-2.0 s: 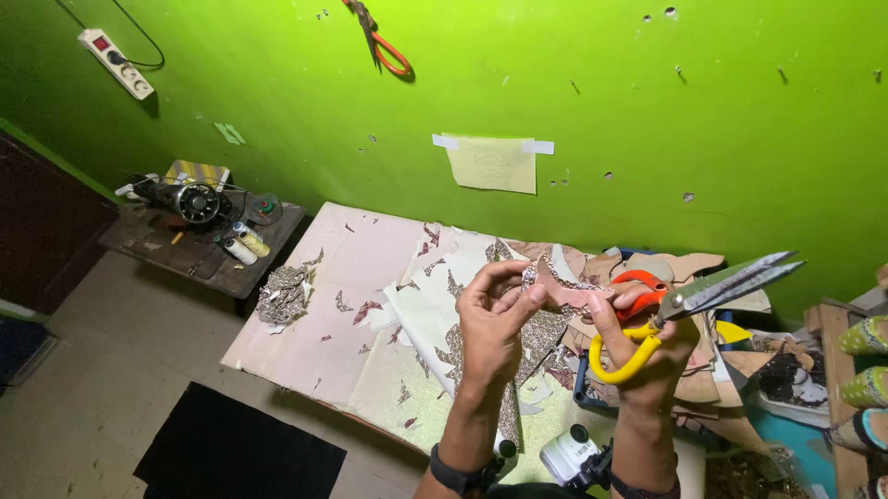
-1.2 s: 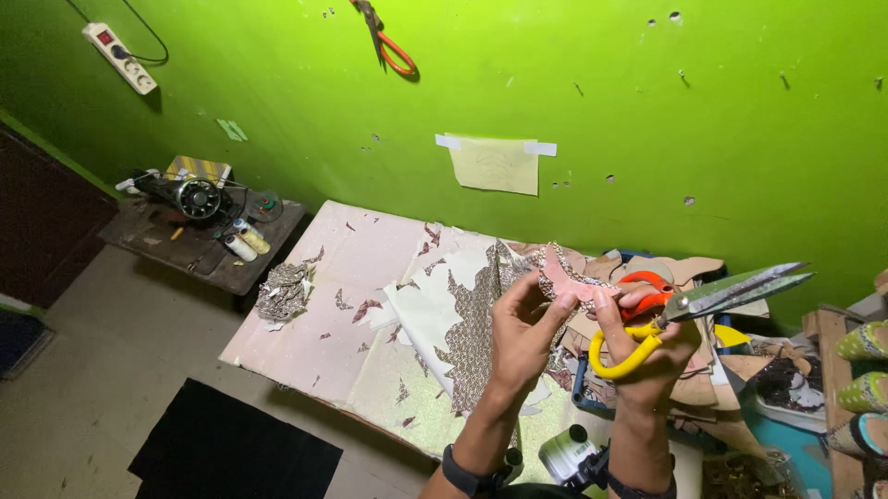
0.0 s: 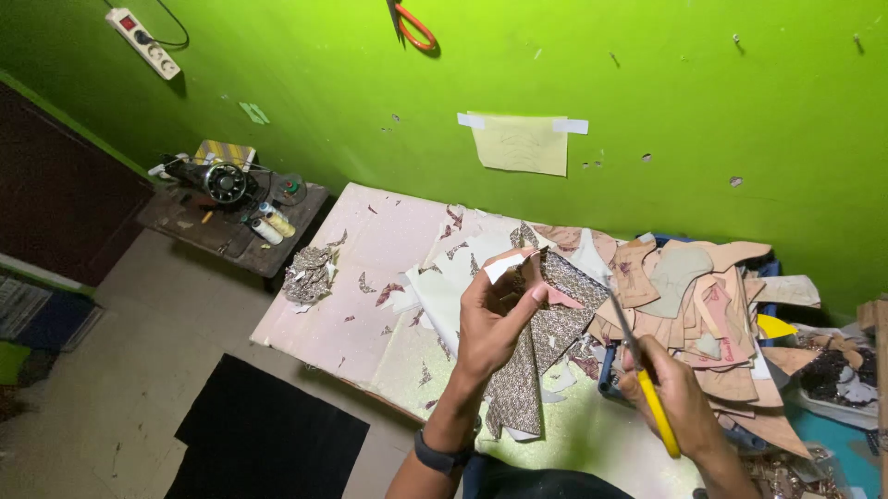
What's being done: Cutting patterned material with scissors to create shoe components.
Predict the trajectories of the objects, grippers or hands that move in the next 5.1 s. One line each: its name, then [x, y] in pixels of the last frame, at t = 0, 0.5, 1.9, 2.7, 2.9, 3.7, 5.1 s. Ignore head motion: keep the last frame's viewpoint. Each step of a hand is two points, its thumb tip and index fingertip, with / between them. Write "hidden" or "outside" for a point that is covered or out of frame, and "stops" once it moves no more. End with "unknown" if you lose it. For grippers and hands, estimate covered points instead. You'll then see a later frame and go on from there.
scissors with red and yellow handles: [638, 360] [612, 379] [612, 383] [609, 383] [607, 382] [610, 381] [602, 375]
pink scalloped template: [552, 292] [572, 320] [570, 321] [575, 332] [574, 331] [585, 343] [585, 346]
small patterned fabric piece: [534, 274] [555, 299] [558, 312] [563, 324] [561, 324] [578, 346] [575, 348]
left hand: [539, 290]/[526, 254] [552, 312]/[554, 269] [566, 326]/[551, 296] [570, 337]/[559, 310] [569, 336]/[559, 312] [570, 333]/[551, 293] [573, 341]/[559, 304]
right hand: [616, 373]/[630, 367] [608, 403]/[610, 404] [595, 407]/[618, 406] [594, 409]/[619, 406] [591, 410]/[624, 400] [595, 407]/[615, 390] [585, 398]/[590, 380]

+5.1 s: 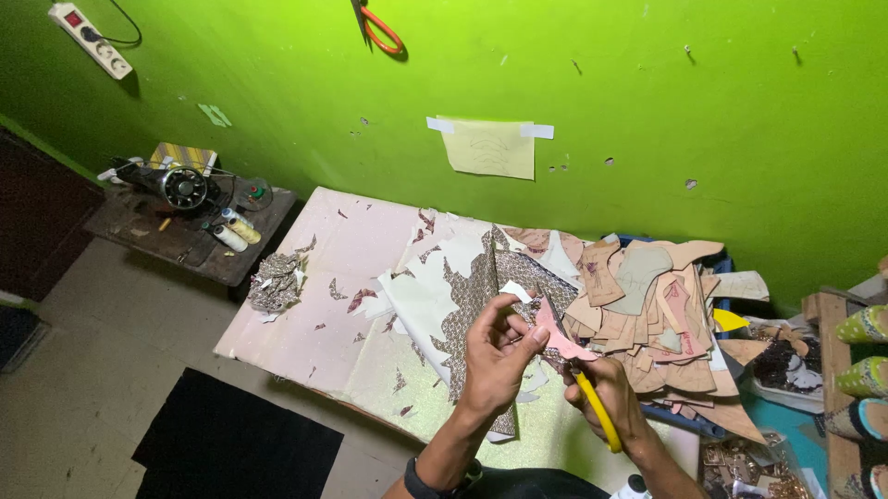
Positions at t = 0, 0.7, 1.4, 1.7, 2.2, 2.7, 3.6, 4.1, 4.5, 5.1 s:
scissors with red and yellow handles: [574, 365] [574, 349] [587, 336] [575, 326] [483, 298] [430, 275] [412, 260] [418, 260] [420, 265] [410, 263]
pink scalloped template: [556, 337] [559, 338] [503, 351] [494, 346] [432, 344] [386, 314] [379, 298] [381, 275] [386, 271] [377, 270]
small patterned fabric piece: [547, 340] [551, 341] [504, 356] [486, 339] [434, 350] [384, 328] [378, 305] [383, 269] [388, 265] [380, 264]
left hand: [545, 332]/[531, 296] [546, 333]/[531, 299] [486, 351]/[475, 341] [452, 350]/[448, 339] [407, 346]/[415, 323] [364, 312]/[378, 284] [374, 307]/[388, 300] [376, 281]/[387, 271] [378, 285]/[391, 274] [372, 268]/[382, 267]
right hand: [558, 388]/[563, 370] [556, 362]/[562, 384] [525, 365]/[541, 345] [517, 349]/[534, 328] [447, 331]/[456, 312] [402, 300]/[411, 283] [380, 278]/[392, 266] [386, 277]/[401, 266] [391, 275]/[404, 264] [381, 273]/[395, 263]

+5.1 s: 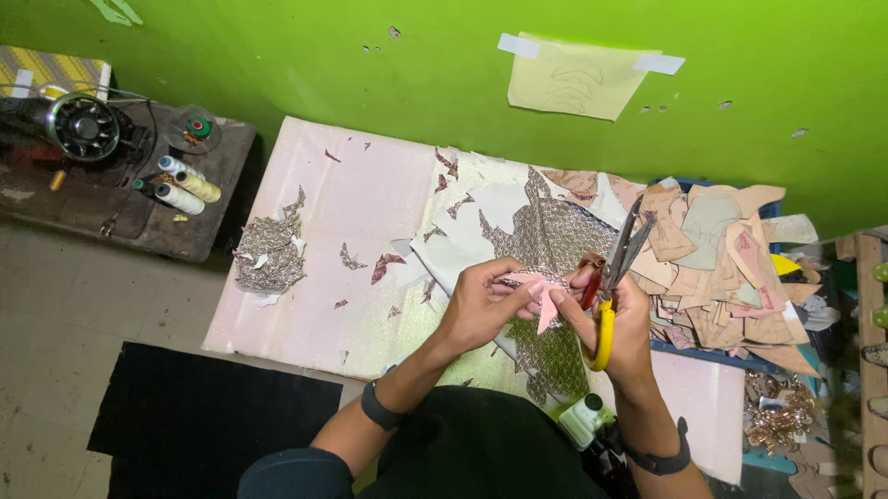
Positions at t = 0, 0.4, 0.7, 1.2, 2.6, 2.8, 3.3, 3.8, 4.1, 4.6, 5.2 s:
scissors with red and yellow handles: [608, 287] [600, 299] [612, 294] [610, 303] [611, 316] [585, 333] [562, 324] [560, 322] stops
pink scalloped template: [541, 291] [540, 276] [546, 275] [545, 273] [512, 251] [506, 243] [514, 252] [518, 256] [516, 255] [522, 261] [525, 266]
small patterned fabric piece: [545, 283] [539, 262] [545, 264] [544, 260] [514, 240] [506, 233] [513, 242] [514, 244] [514, 244] [519, 250] [521, 254]
left hand: [536, 288]/[539, 282] [524, 272]/[527, 274] [526, 271]/[530, 279] [525, 269]/[529, 276] [519, 262]/[506, 246] [512, 252]/[503, 238] [521, 264]/[511, 247] [523, 269]/[511, 249] [521, 269]/[508, 247] [529, 274]/[516, 255] [534, 279]/[522, 262]
right hand: [555, 297]/[577, 284] [546, 312]/[571, 287] [557, 306]/[579, 291] [560, 313]/[579, 294] [579, 325]/[593, 312] [569, 348]/[574, 345] [551, 344]/[553, 344] [558, 340]/[551, 350] [559, 343]/[556, 354] [560, 345]/[555, 350] [556, 342]/[553, 347]

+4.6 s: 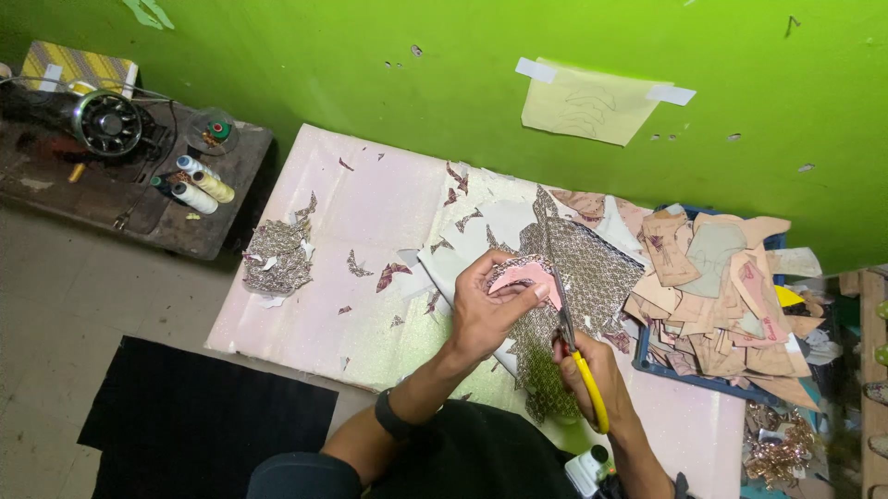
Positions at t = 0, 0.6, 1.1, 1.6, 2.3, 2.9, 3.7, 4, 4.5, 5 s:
scissors with red and yellow handles: [569, 335] [570, 332] [610, 323] [633, 308] [565, 340] [567, 339] [568, 316] [577, 307] [622, 310] [594, 321]
pink scalloped template: [533, 274] [535, 280] [545, 300] [560, 301] [541, 278] [542, 282] [552, 270] [560, 267] [558, 311] [545, 283]
small patterned fabric piece: [530, 263] [532, 267] [544, 289] [562, 289] [536, 263] [537, 264] [546, 255] [558, 254] [561, 302] [551, 271]
left hand: [539, 288]/[527, 268] [544, 293]/[533, 276] [554, 317]/[547, 296] [557, 314]/[555, 293] [538, 287]/[539, 269] [540, 292]/[541, 275] [552, 281]/[551, 263] [557, 278]/[555, 265] [559, 326]/[561, 313] [545, 283]/[538, 280]
right hand: [566, 359]/[559, 365] [563, 357]/[558, 361] [568, 339]/[584, 330] [577, 319]/[597, 314] [563, 359]/[550, 362] [570, 357]/[556, 371] [562, 331]/[556, 346] [563, 326]/[558, 343] [575, 320]/[592, 315] [579, 332]/[581, 332]

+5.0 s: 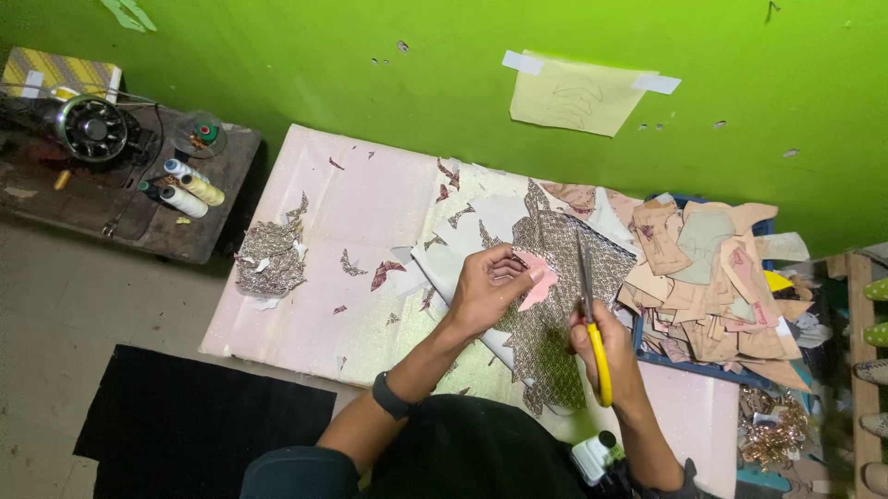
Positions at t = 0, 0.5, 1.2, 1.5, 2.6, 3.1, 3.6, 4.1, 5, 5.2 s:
scissors with red and yellow handles: [588, 312] [566, 319] [570, 333] [570, 335] [602, 331] [586, 345] [588, 346] [586, 347] [571, 349] [564, 348]
pink scalloped template: [538, 276] [543, 278] [539, 292] [537, 294] [559, 338] [587, 292] [602, 298] [598, 306] [519, 335] [479, 353]
small patterned fabric piece: [544, 263] [547, 264] [537, 279] [531, 280] [566, 320] [593, 278] [606, 283] [605, 289] [520, 326] [477, 343]
left hand: [538, 276]/[531, 273] [543, 277]/[542, 271] [540, 291]/[533, 284] [540, 293]/[530, 282] [569, 330]/[567, 323] [592, 281]/[586, 274] [607, 290]/[603, 283] [605, 300]/[601, 292] [524, 330]/[522, 321] [482, 344]/[478, 343]
right hand: [573, 323]/[575, 324] [568, 336]/[546, 341] [565, 355]/[564, 355] [561, 358]/[571, 359] [578, 334]/[596, 332] [598, 352]/[596, 361] [598, 349]/[605, 361] [591, 361]/[600, 370] [570, 370]/[597, 365] [575, 379]/[593, 358]

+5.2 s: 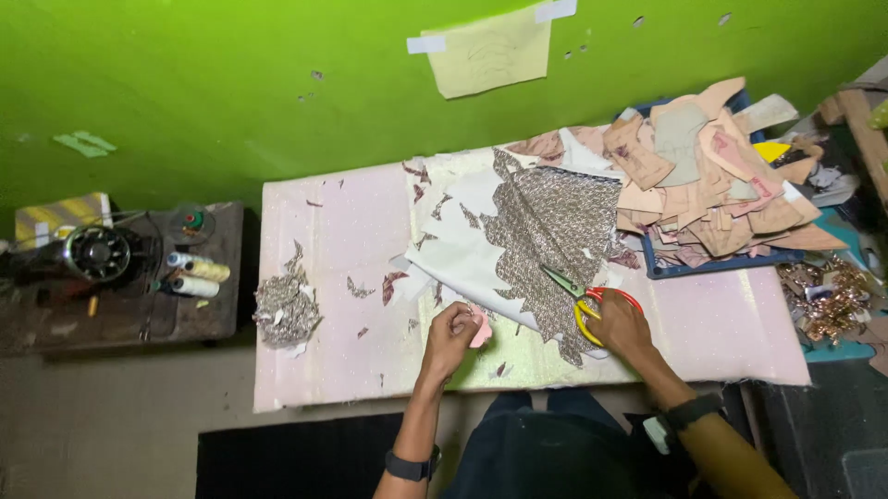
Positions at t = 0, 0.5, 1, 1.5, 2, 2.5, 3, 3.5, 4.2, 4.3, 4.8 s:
pink scalloped template: [480, 328] [499, 350] [505, 378] [416, 429] [323, 450] [286, 367] [250, 305] [207, 346] [225, 428] [237, 437] [383, 456]
small patterned fabric piece: [476, 320] [492, 347] [499, 371] [377, 446] [283, 464] [255, 365] [228, 306] hidden hidden hidden hidden
left hand: [480, 320]/[477, 319] [497, 354]/[492, 348] [497, 383]/[493, 383] [374, 449]/[376, 446] [271, 478]/[258, 472] [244, 370]/[233, 361] [221, 312]/[204, 310] [190, 361]/[197, 353] [215, 417]/[223, 407] [227, 426]/[236, 413] [370, 438]/[367, 422]
right hand: [592, 322]/[604, 296] [566, 325]/[570, 313] [509, 371]/[505, 361] [389, 408]/[385, 407] [294, 447]/[297, 445] [258, 357]/[268, 357] [229, 299]/[247, 278] [216, 330]/[218, 325] [233, 429]/[244, 422] [251, 439]/[263, 428] [408, 481]/[418, 469]

